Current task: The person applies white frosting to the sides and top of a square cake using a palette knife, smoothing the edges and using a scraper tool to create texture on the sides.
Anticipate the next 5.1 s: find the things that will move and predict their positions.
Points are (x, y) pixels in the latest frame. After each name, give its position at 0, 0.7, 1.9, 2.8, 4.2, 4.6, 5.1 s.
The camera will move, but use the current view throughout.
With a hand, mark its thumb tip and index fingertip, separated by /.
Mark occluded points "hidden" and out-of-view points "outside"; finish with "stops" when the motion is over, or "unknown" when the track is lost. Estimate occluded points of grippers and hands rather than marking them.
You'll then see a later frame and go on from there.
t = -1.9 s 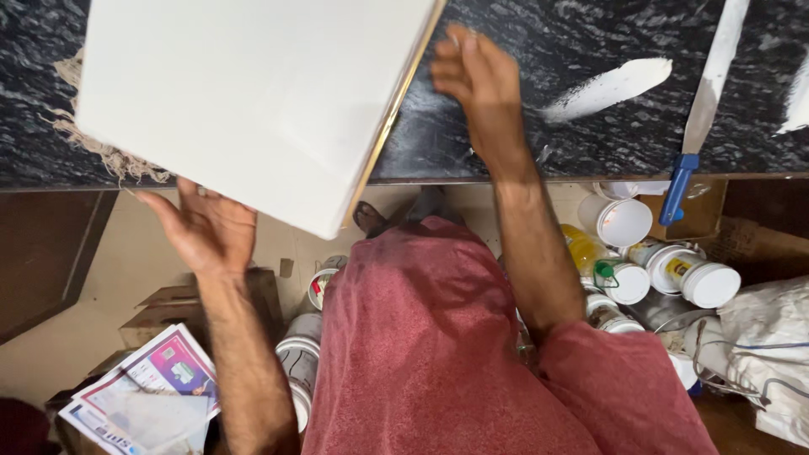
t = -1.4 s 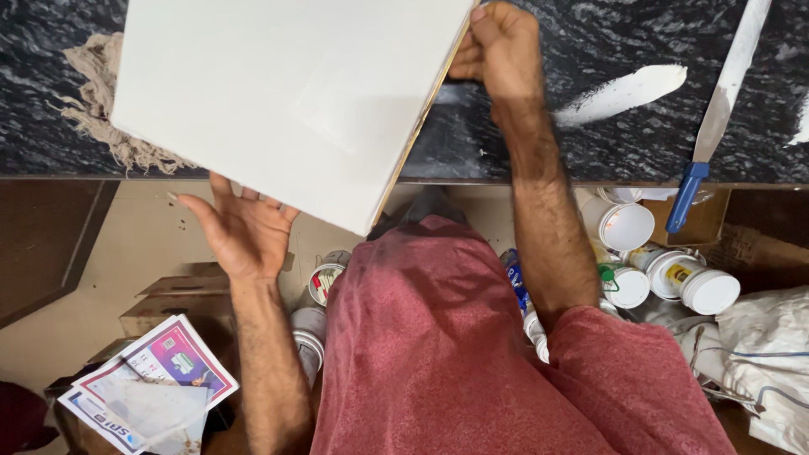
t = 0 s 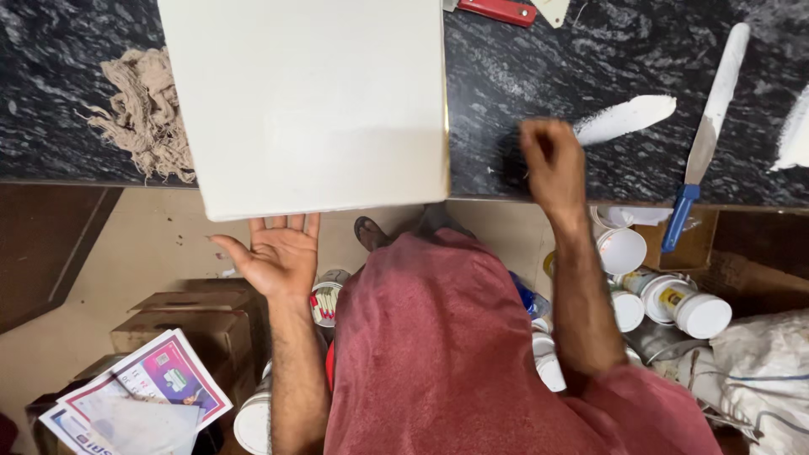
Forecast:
square white frosted cake on gold board: (313, 82) (315, 86) (306, 78) (305, 101) (294, 74) (296, 71) (297, 68)
left hand: (211, 238)/(259, 186) (185, 207)/(230, 154) (191, 231)/(248, 173) (184, 213)/(227, 161) (268, 223)/(295, 186) (273, 222)/(291, 184) (275, 217)/(298, 178)
right hand: (525, 136)/(521, 132) (481, 2)/(470, 28) (494, 197)/(494, 184) (446, 103)/(442, 123) outside outside outside

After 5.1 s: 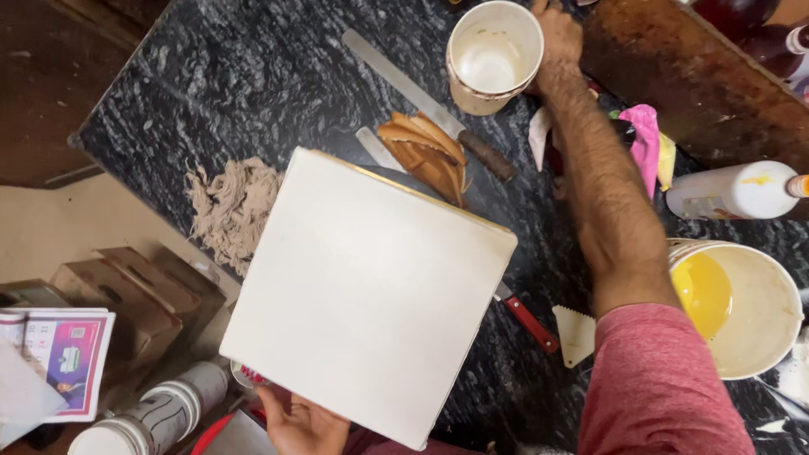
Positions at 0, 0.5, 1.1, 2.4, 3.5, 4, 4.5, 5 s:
square white frosted cake on gold board: (369, 293) (377, 299) (418, 282) (418, 282) (373, 282) (348, 267) (343, 262) (339, 268)
beige frayed rag: (234, 212) (234, 212) (248, 221) (252, 355) (218, 220) stops
dark rectangular scraper: hidden (595, 69) outside hidden outside (509, 415) (484, 377) (468, 396)
left hand: (256, 393)/(304, 352) (265, 377)/(307, 350) (269, 256)/(231, 211) (216, 386)/(223, 355) (295, 423)/(310, 384) (273, 397)/(285, 365) (271, 394)/(287, 358) (276, 392)/(275, 381)
right hand: (526, 19)/outside (616, 87)/(634, 62) outside (225, 429)/(220, 402) outside unknown

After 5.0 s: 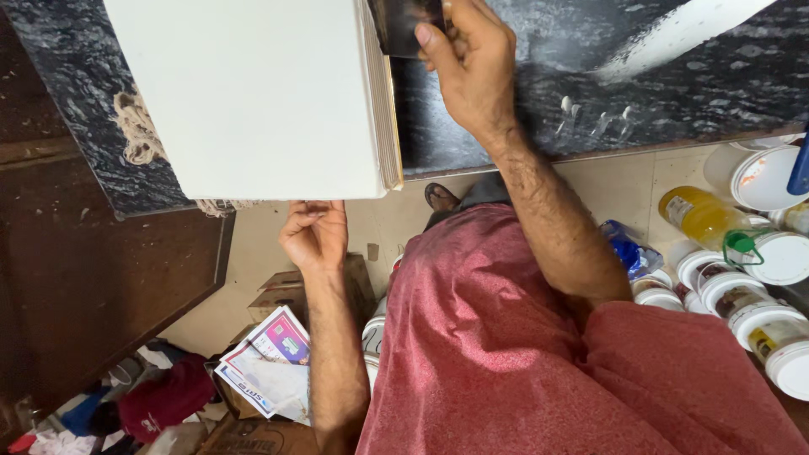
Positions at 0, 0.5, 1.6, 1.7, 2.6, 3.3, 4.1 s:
square white frosted cake on gold board: (255, 82) (256, 87) (268, 105) (270, 97) (249, 72) (246, 88) (244, 92)
dark rectangular scraper: (404, 25) (410, 65) (445, 143) (560, 65) outside (387, 3) (386, 91)
dark round cake turntable: hidden hidden hidden hidden (384, 45) (379, 62) (369, 32)
left hand: (313, 215)/(299, 206) (318, 216)/(304, 186) (312, 221)/(304, 172) (296, 218)/(293, 176) (236, 213)/(286, 154) (245, 209)/(291, 152) (254, 206)/(295, 156)
right hand: (427, 25)/(428, 21) (427, 76)/(430, 72) (476, 157)/(489, 167) (569, 93)/(569, 71) outside (400, 5)/outside (406, 101)/(412, 94)

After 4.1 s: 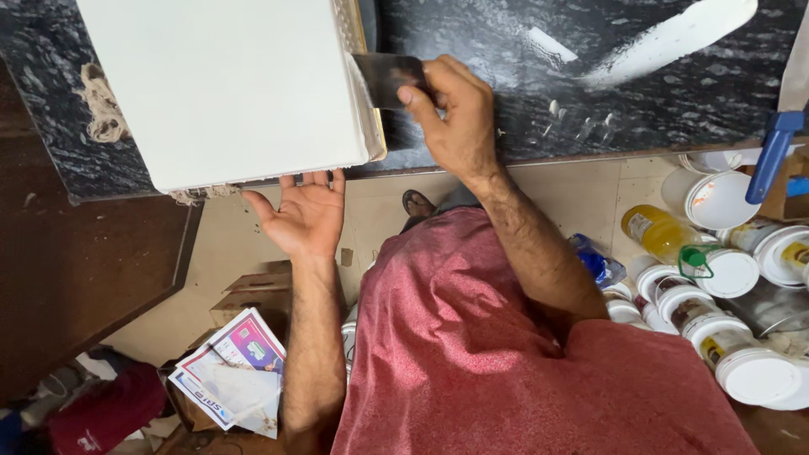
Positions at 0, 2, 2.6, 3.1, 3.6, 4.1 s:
square white frosted cake on gold board: (234, 76) (236, 24) (229, 29) (228, 32) (229, 39) (225, 47)
dark rectangular scraper: (387, 80) hidden outside outside (382, 1) (397, 45)
dark round cake turntable: (368, 25) (383, 24) (376, 25) (375, 30) (288, 142) (286, 145)
right hand: (407, 91)/(413, 84) outside outside outside (398, 6)/(408, 8) (407, 62)/(424, 65)

